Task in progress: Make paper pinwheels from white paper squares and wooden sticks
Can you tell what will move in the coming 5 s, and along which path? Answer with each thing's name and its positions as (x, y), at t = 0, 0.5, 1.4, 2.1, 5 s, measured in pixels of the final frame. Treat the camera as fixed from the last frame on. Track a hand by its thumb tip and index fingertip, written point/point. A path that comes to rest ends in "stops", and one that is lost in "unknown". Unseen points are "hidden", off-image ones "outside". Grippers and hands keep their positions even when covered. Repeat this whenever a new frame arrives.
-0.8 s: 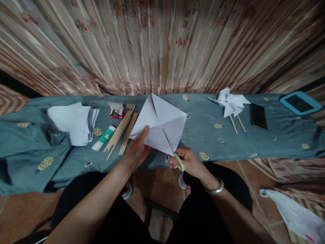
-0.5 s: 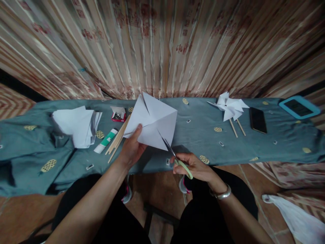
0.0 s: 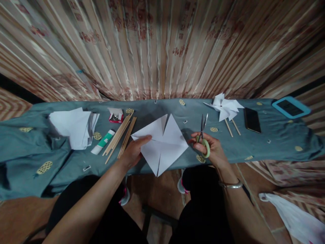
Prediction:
white paper square with diagonal cuts: (161, 142) (166, 141) (152, 132) (141, 125) hidden
scissors with light green handles: (202, 136) (193, 137) (177, 139) (167, 161) (165, 158)
left hand: (153, 137)/(154, 136) (145, 127)/(159, 131) (152, 136)/(150, 132) (140, 131)/(138, 129) unknown
right hand: (191, 145)/(191, 137) (180, 143)/(184, 139) (165, 145)/(168, 140) (162, 169)/(162, 169) (159, 170)/(161, 166)

